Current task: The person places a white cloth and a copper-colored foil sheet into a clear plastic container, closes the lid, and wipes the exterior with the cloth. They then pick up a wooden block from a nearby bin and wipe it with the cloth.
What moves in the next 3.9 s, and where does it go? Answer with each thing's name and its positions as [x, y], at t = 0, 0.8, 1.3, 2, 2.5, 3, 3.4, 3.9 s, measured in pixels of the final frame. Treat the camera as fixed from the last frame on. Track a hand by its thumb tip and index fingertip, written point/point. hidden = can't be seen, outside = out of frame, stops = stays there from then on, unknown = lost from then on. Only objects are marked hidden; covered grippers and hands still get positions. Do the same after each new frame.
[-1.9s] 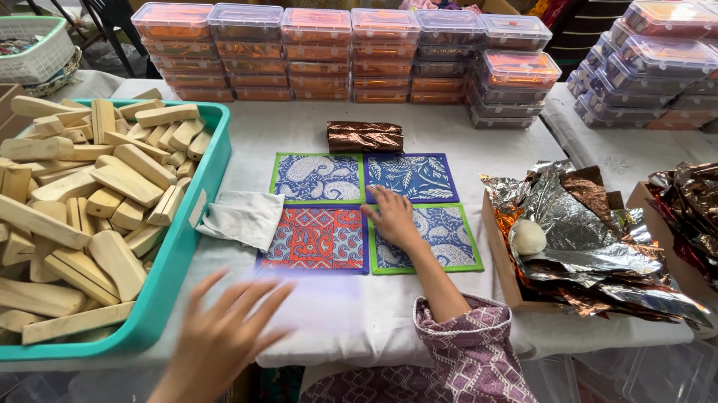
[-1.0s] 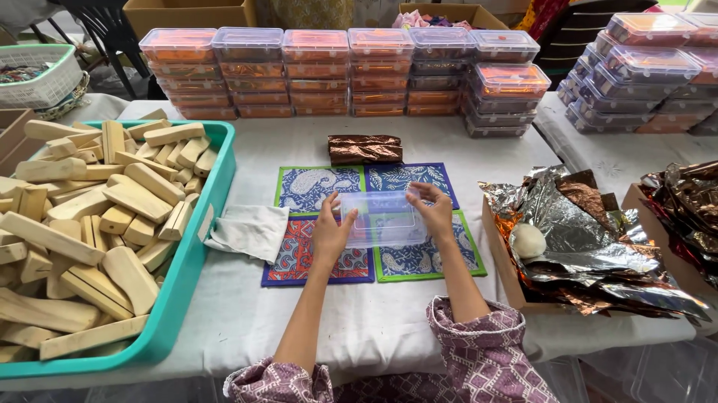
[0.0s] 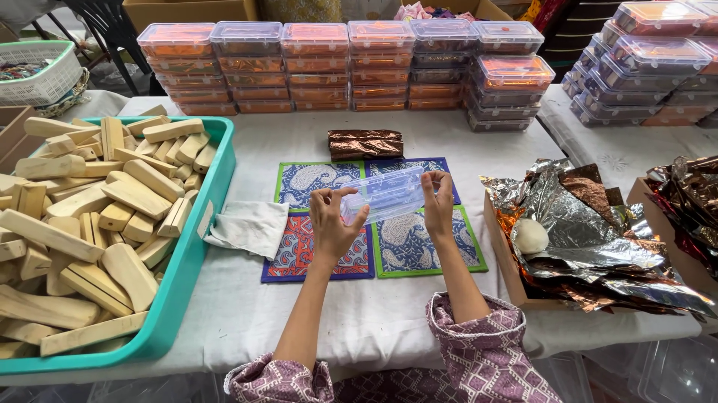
white cloth: [249, 227] [249, 227] [249, 227] [245, 226] [306, 191] [337, 221] [358, 234] [377, 208]
left hand: [367, 208]/[354, 191] [349, 200]/[354, 200] [352, 218]/[359, 190] [300, 214]/[286, 198] [299, 193]/[291, 187] [325, 193]/[322, 189] [352, 203]/[352, 196] [349, 214]/[343, 195]
right hand: [423, 175]/[425, 177] [426, 183]/[425, 176] [415, 202]/[415, 177] [400, 205]/[415, 175] [400, 206]/[413, 176] [401, 188]/[413, 174] [373, 217]/[375, 202] [389, 197]/[395, 189]

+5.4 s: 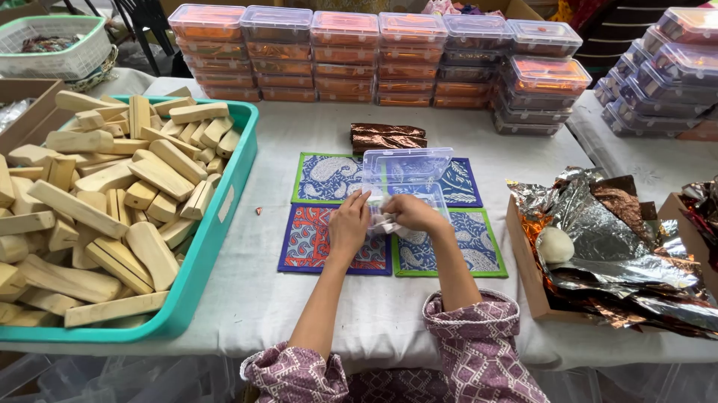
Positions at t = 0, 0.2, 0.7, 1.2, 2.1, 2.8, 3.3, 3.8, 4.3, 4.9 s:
white cloth: [385, 222] [414, 222] [376, 216] [410, 209] [378, 215] [408, 215] [377, 217] [393, 199] [377, 196] [387, 204]
left hand: [366, 205]/[367, 192] [367, 205]/[368, 193] [368, 206]/[369, 194] [368, 207]/[369, 194] [368, 205]/[370, 194] [371, 207]/[372, 195] [369, 206]/[370, 194] [377, 201]/[373, 190] [356, 188]/[358, 183] [359, 194]/[353, 182]
right hand: [393, 217]/[385, 218] [420, 215]/[417, 216] [382, 211]/[371, 208] [418, 205]/[410, 204] [383, 223]/[371, 218] [417, 210]/[416, 207] [381, 223]/[378, 214] [403, 185]/[394, 177] [397, 193]/[398, 172] [409, 193]/[404, 182]

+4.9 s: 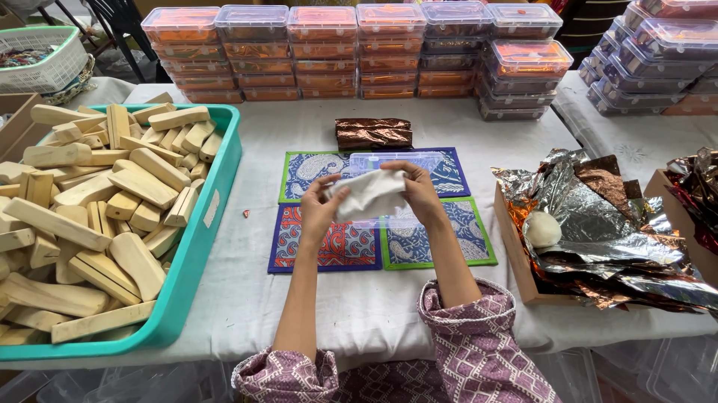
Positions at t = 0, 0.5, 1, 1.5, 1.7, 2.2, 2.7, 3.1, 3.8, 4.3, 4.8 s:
clear plastic hinged container: [395, 188] [395, 188] [395, 188] [381, 185] [374, 185] [369, 183] [368, 183] [368, 179] [373, 182] [378, 197] [378, 197]
white cloth: [369, 194] [295, 194] [259, 204] stops
rolled copper foil sheet: [374, 139] [374, 139] [374, 139] [374, 139] [374, 139] [374, 139] [366, 129] [364, 128] [426, 102] [376, 180] [367, 201]
left hand: [340, 185]/[333, 173] [299, 194]/[294, 181] [302, 193]/[268, 186] [358, 202]/[352, 169] [343, 203]/[348, 174] [338, 204]/[336, 183] [334, 201]/[326, 184] [336, 203]/[328, 185] [338, 199]/[328, 182] [351, 190]/[322, 163] [349, 195]/[331, 175]
right hand: [390, 181]/[385, 170] [398, 175]/[391, 169] [417, 166]/[410, 166] [399, 185]/[408, 156] [403, 185]/[400, 163] [431, 146]/[431, 142] [385, 151]/[390, 124] [387, 152]/[387, 128] [439, 122]/[446, 123] [411, 176]/[404, 183] [400, 190]/[396, 205]

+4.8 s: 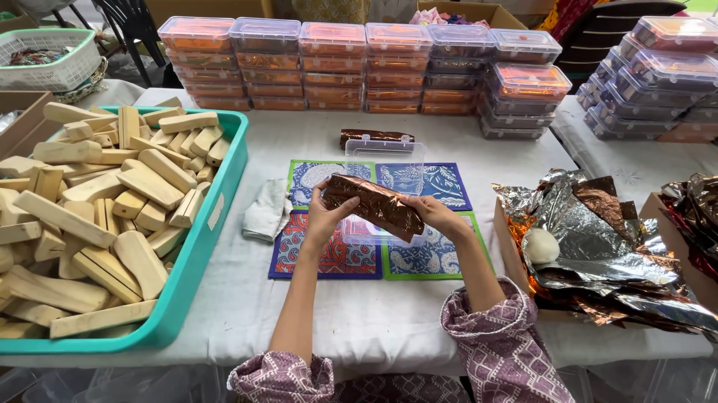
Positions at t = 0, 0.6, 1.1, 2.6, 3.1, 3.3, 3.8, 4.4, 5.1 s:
rolled copper foil sheet: [374, 206] [375, 202] [387, 198] [395, 222] [398, 226] [400, 226] [396, 221] [399, 221] [397, 233]
left hand: [356, 200]/[339, 182] [357, 197]/[328, 186] [375, 219]/[337, 173] [356, 229]/[368, 223] [392, 239]/[386, 216] [388, 240]/[387, 222] [376, 219]/[379, 213] [385, 231]/[381, 213] [384, 228]/[373, 226]
right hand: [404, 199]/[399, 214] [398, 221]/[395, 192] [410, 214]/[405, 197] [407, 227]/[404, 212] [409, 224]/[412, 220] [410, 223]/[409, 218] [407, 224]/[404, 211] [408, 213]/[406, 206] [406, 224]/[408, 218]

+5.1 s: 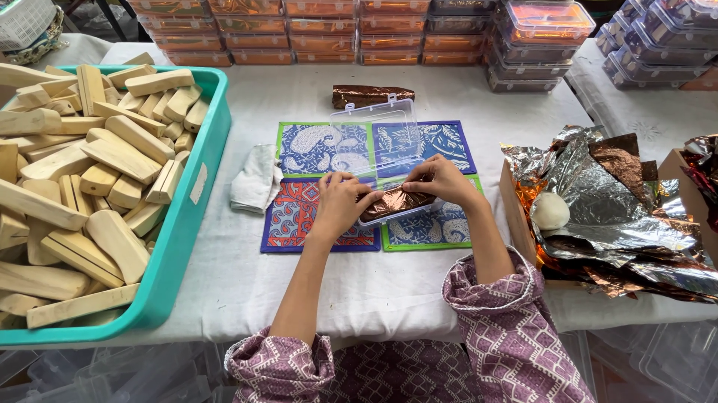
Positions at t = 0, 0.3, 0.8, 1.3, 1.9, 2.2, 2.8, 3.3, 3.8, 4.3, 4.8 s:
clear plastic hinged container: [384, 169] [384, 168] [388, 167] [388, 165] [387, 165] [387, 165] [387, 165] [389, 165] [390, 166] [393, 184] [391, 176]
left hand: [382, 196]/[370, 193] [389, 224]/[373, 188] [377, 216]/[366, 184] [377, 216]/[367, 184] [376, 216]/[366, 183] [358, 188]/[361, 175] [356, 192]/[335, 166] [360, 188]/[334, 158] [348, 172]/[336, 151] [350, 171]/[345, 148] [351, 163]/[348, 152]
right hand: [405, 190]/[407, 184] [405, 190]/[408, 185] [422, 188]/[415, 170] [424, 191]/[413, 175] [396, 192]/[391, 175] [397, 194]/[392, 184] [397, 194]/[393, 185] [407, 171]/[419, 139] [425, 161]/[427, 139] [437, 156]/[431, 153] [399, 112]/[417, 80]

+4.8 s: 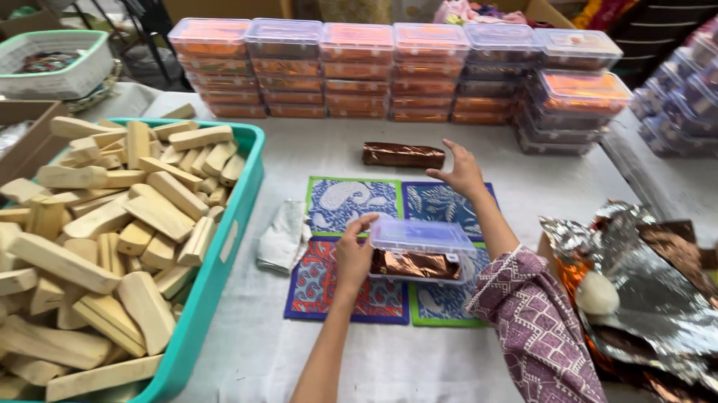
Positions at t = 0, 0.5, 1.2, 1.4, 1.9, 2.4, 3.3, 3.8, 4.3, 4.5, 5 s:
rolled copper foil sheet: [403, 156] [397, 154] [430, 137] [463, 123] [412, 205] [400, 208] [385, 240] [390, 241] [404, 243] [409, 243] [412, 252]
left hand: [377, 227]/[374, 214] [374, 227]/[373, 215] [379, 226]/[369, 219] [389, 231]/[373, 202] [387, 233]/[379, 215] [397, 232]/[398, 215] [382, 227]/[380, 220] [389, 230]/[386, 222] [376, 226]/[368, 222] [372, 230]/[356, 224] [387, 244]/[386, 235]
right hand: [427, 171]/[446, 140] [409, 171]/[415, 141] [443, 145]/[447, 145] [471, 139]/[475, 135] [436, 218]/[439, 199] [412, 233]/[426, 209] [398, 261]/[407, 207] [405, 258]/[404, 224] [417, 253]/[414, 223] [414, 253]/[414, 223] [411, 253]/[412, 227]

